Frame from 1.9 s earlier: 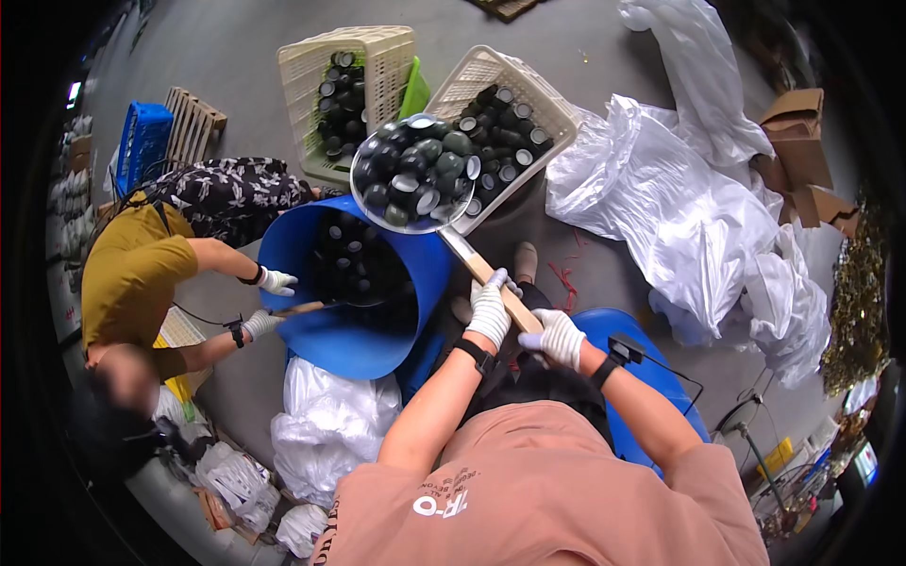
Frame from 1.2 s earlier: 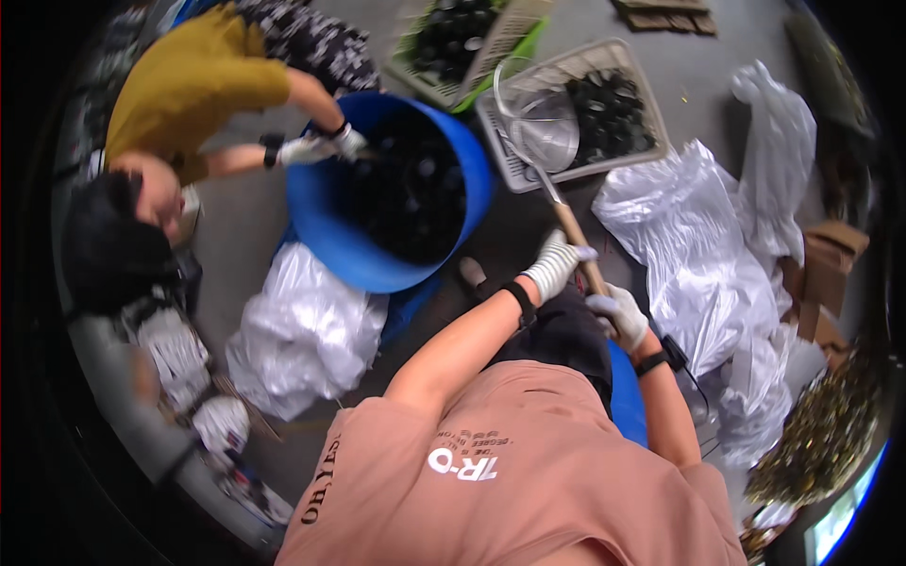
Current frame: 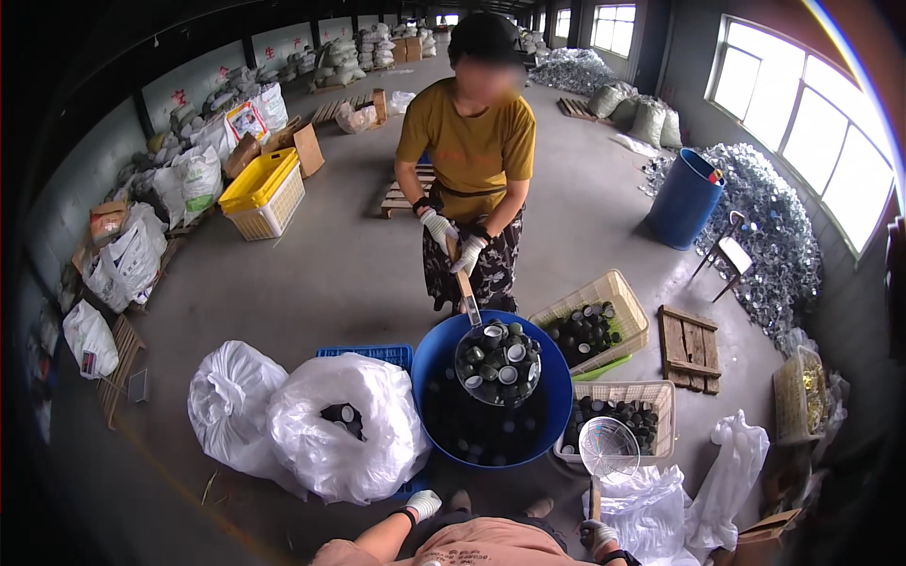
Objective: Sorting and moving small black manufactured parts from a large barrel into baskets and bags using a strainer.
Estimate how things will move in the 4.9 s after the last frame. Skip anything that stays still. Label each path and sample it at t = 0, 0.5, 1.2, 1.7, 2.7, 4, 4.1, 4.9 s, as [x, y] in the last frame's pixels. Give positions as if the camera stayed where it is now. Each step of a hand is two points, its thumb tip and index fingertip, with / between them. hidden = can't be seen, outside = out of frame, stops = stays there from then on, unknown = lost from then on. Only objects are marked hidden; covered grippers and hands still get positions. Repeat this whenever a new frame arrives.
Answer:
wire strainer with wooden handle: [604, 461] [608, 469] [592, 464] [607, 456] [589, 442] [590, 464] [591, 463] [576, 457]
left hand: [440, 499]/[439, 502] [435, 496]/[435, 499] [438, 491]/[437, 493] [435, 489]/[435, 492] [425, 483]/[425, 486] [423, 498]/[424, 500] [422, 496]/[423, 498] [428, 494]/[430, 495]
right hand: [582, 522]/[585, 524] [580, 521]/[585, 525] [570, 519]/[571, 521] [580, 511]/[584, 514] [576, 537]/[578, 538] [575, 563]/[578, 560] [575, 563]/[578, 560] outside/[590, 565]

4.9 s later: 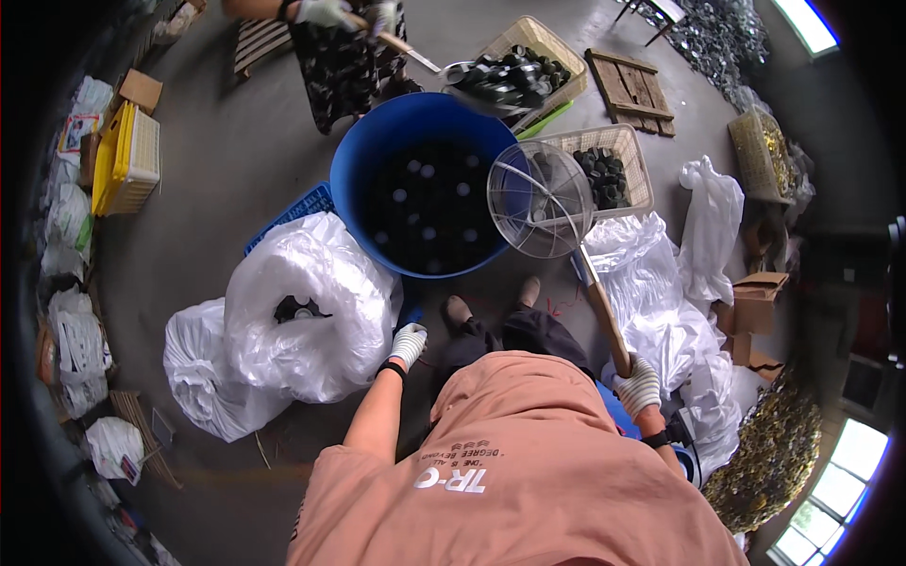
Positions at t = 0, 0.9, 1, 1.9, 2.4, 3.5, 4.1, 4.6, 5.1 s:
wire strainer with wooden handle: [561, 233] [454, 194] [442, 206] [464, 236] [555, 219] [612, 200] [603, 237] [566, 250] [481, 204]
left hand: [423, 331]/[426, 331] [449, 438]/[449, 433] [446, 441]/[446, 436] [401, 366]/[404, 362] [406, 349]/[409, 345] [444, 347]/[447, 346] [421, 358]/[424, 356] [425, 348]/[429, 346] [421, 364]/[425, 361]
right hand: [617, 371]/[620, 358] [485, 227]/[484, 226] [485, 242]/[482, 239] [541, 316]/[534, 304] [597, 347]/[591, 331] [626, 289]/[627, 288] [629, 381]/[631, 372] [615, 397]/[618, 387] [562, 272]/[565, 270]

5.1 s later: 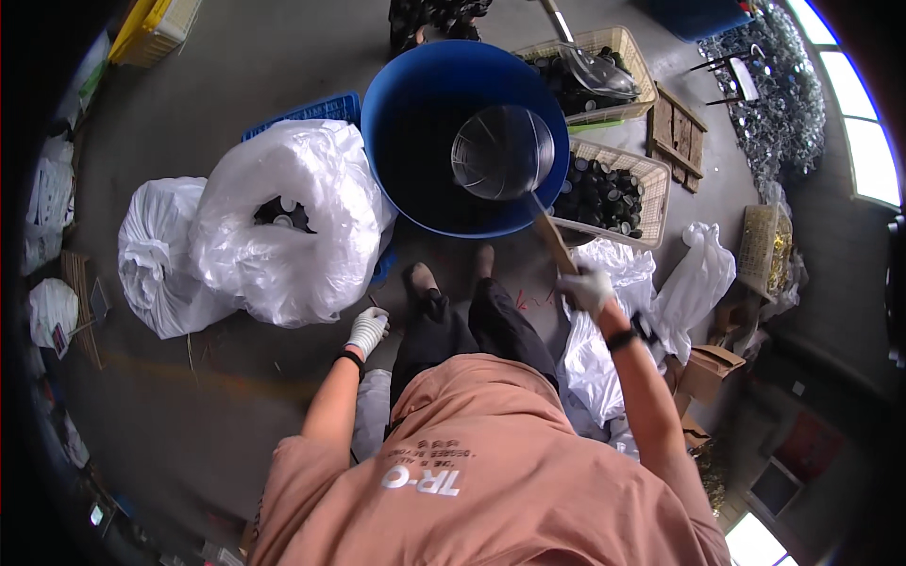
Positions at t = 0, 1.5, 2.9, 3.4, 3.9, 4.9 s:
wire strainer with wooden handle: [518, 181] [466, 134] [627, 195] [641, 196] [643, 226] [637, 224]
left hand: [387, 314]/[391, 312] [389, 373]/[390, 371] [392, 311]/[394, 309] [426, 304]/[426, 300] [479, 269]/[479, 269] [495, 272]/[491, 271]
right hand: [569, 279]/[572, 279] [462, 186]/[470, 186] [612, 293]/[605, 288] [627, 274]/[618, 264] [615, 317]/[615, 313] [621, 306]/[623, 302]

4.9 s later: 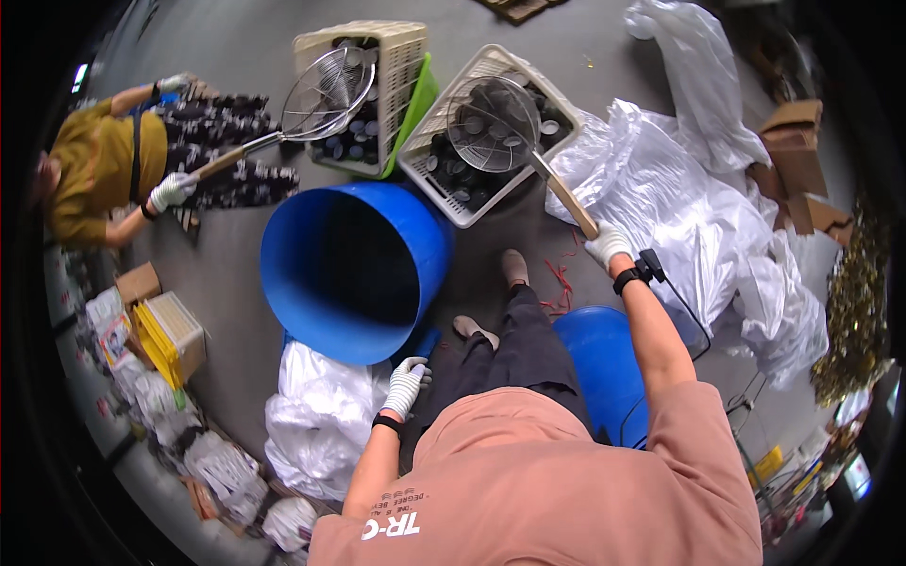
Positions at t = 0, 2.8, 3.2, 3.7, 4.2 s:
wire strainer with wooden handle: [518, 144] hidden hidden hidden [434, 159]
white woven sack of black caps: [331, 413] [329, 375] [325, 391] [327, 393] [340, 369]
left hand: [422, 365]/[426, 360] [402, 518]/[397, 513] [451, 483]/[452, 476] [414, 432]/[423, 428] [403, 415]/[413, 405]
right hand: [591, 240]/[594, 228] [337, 370]/[343, 364] [337, 379]/[342, 374] [358, 378]/[364, 374] [341, 450]/[344, 446]

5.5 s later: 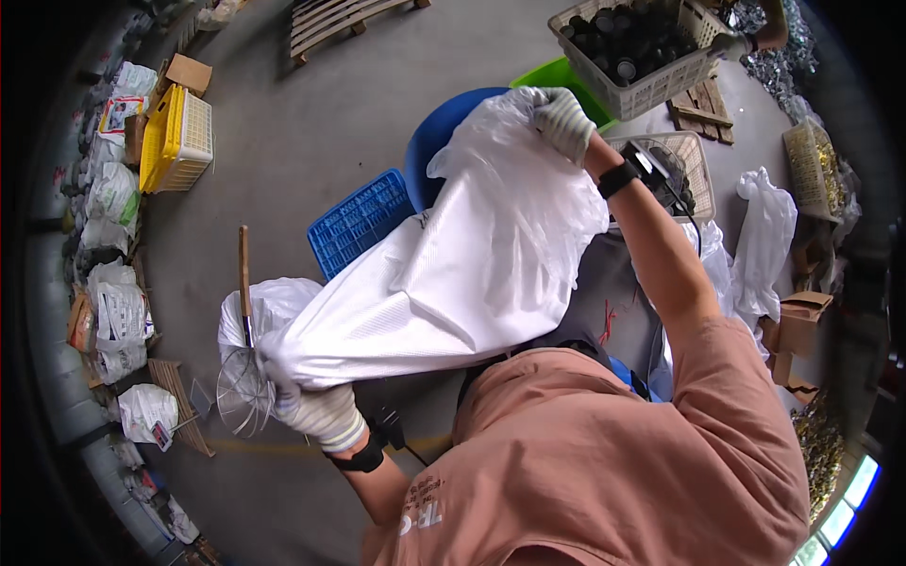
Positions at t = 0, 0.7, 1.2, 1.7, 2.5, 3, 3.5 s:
white woven sack of black caps: [460, 262] [412, 243] [402, 201] [391, 156] [423, 119] [430, 93] [454, 143]
left hand: [265, 375]/[266, 334] [235, 280]/[250, 227] [329, 257]/[284, 212] [376, 225]/[361, 213] [365, 181]/[336, 131] [353, 159]/[346, 104] [486, 238]/[466, 208]
right hand: [531, 114]/[523, 119] [501, 262]/[429, 128] [428, 120]/[403, 107] [423, 34]/[369, 25] outside outside [467, 274]/[444, 239]

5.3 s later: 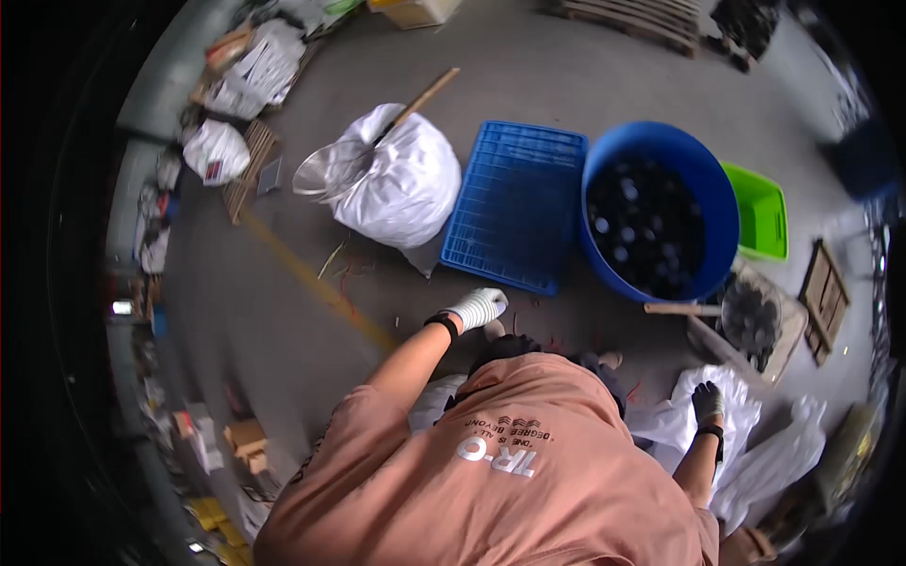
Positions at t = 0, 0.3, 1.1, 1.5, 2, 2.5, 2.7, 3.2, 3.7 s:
wire strainer with wooden handle: [351, 161] [351, 161] [348, 163] [369, 167] [441, 97] [518, 114] [526, 139] [521, 132] [504, 123]
white woven sack of black caps: [687, 417] [683, 371] stops
left hand: [504, 301]/[504, 299] [419, 320]/[420, 321] [397, 400]/[403, 402] [363, 360]/[369, 360] [354, 320]/[359, 321] [359, 320]/[363, 323] [363, 325]/[369, 327] [373, 334]/[378, 337] [333, 315]/[338, 316]
right hand: [711, 394]/[708, 382] [650, 291]/[649, 291] [427, 109]/[416, 93] [444, 117]/[443, 113] [481, 171]/[493, 171] [571, 168]/[576, 170] [582, 148]/[588, 150] [584, 140]/[580, 126] [451, 236]/[461, 221]

